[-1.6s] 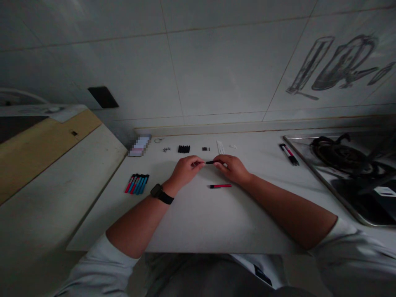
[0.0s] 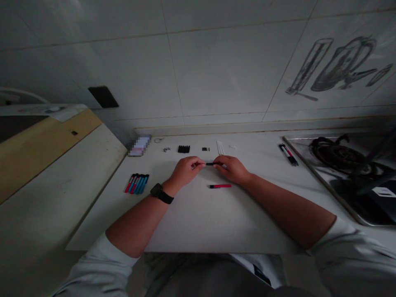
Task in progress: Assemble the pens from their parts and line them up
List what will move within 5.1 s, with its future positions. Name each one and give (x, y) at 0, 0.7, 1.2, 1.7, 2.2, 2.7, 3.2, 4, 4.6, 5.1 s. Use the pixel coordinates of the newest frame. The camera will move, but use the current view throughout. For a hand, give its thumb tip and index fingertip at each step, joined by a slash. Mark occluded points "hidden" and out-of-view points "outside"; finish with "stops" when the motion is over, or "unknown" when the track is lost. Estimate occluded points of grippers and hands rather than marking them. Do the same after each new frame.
black pen grip section: (209, 164) (212, 169) (205, 167) (203, 163) (200, 162) (204, 162) (204, 166) stops
small black pen connector: (209, 148) (209, 148) (209, 148) (209, 149) (209, 154) (210, 161) hidden hidden hidden hidden
right hand: (214, 167)/(213, 167) (212, 171)/(211, 169) (216, 160)/(214, 159) (214, 151)/(209, 149) (212, 158)/(210, 159) (212, 161)/(210, 162) (208, 164)/(209, 165) (227, 152)/(223, 151) (227, 154)/(228, 155) (233, 154)/(233, 153)

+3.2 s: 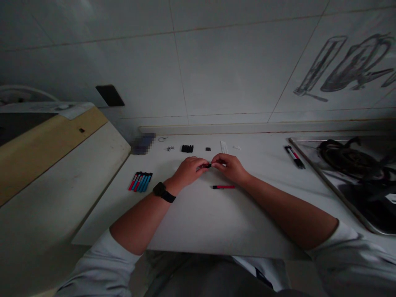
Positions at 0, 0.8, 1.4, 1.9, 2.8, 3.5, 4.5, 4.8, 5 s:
white ink refill: (227, 148) (227, 148) (228, 150) (232, 151) (228, 162) (221, 164) (221, 154) (223, 150) (222, 151)
right hand: (212, 164)/(212, 165) (231, 153)/(227, 152) (231, 155)/(232, 156) (237, 155)/(237, 154) (234, 166)/(229, 165) (228, 166)/(223, 165) (222, 154)/(222, 154) (221, 152)/(224, 150) (221, 152)/(224, 150)

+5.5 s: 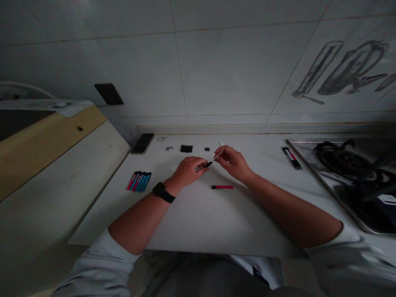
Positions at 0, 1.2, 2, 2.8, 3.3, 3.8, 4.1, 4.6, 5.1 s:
red pen barrel: (223, 187) (219, 187) (228, 165) (226, 154) (227, 154) (227, 155) (221, 160) (216, 161) (215, 161)
white ink refill: (218, 156) (211, 155) (212, 157) (212, 155) (212, 155) (212, 157) (210, 160) hidden hidden
left hand: (208, 169)/(207, 166) (204, 164)/(203, 161) (204, 166)/(204, 163) (203, 165)/(204, 162) stops
right hand: (216, 158)/(216, 154) (220, 189)/(215, 184) (225, 170)/(222, 168) (224, 159)/(221, 159) (225, 157)/(220, 155) (226, 157)/(218, 153) (222, 161)/(215, 158) (217, 163)/(214, 162) (217, 163)/(214, 162)

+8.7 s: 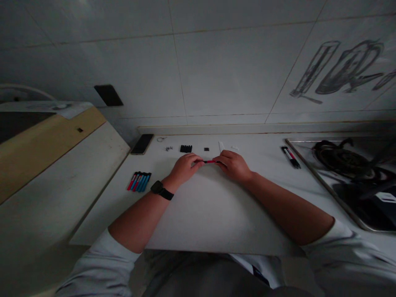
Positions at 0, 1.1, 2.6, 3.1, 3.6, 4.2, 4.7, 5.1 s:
red pen barrel: (215, 162) (215, 156) (291, 145) (287, 149) (284, 153) stops
black pen grip section: (205, 162) (201, 159) (304, 160) (297, 163) (292, 164) stops
right hand: (217, 162)/(213, 162) (217, 158)/(215, 155) (276, 134)/(282, 135) unknown

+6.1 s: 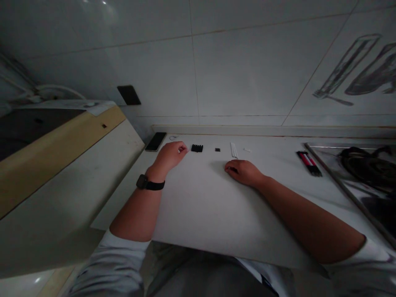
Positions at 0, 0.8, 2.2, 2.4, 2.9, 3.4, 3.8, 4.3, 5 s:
blue pen barrel: (159, 178) (159, 177) (214, 173) (212, 167) (215, 162) (215, 166) stops
left hand: (187, 151)/(187, 152) (163, 171)/(155, 171) (216, 178)/(217, 174) (215, 171)/(216, 163) (216, 165)/(214, 162) (217, 167)/(215, 164) stops
right hand: (228, 171)/(226, 172) (228, 171)/(226, 171) (218, 177)/(217, 177) (220, 173)/(219, 173) (222, 168)/(220, 170) (257, 152)/(255, 149) (255, 153)/(252, 152) (254, 154)/(252, 154) (248, 160)/(247, 160)

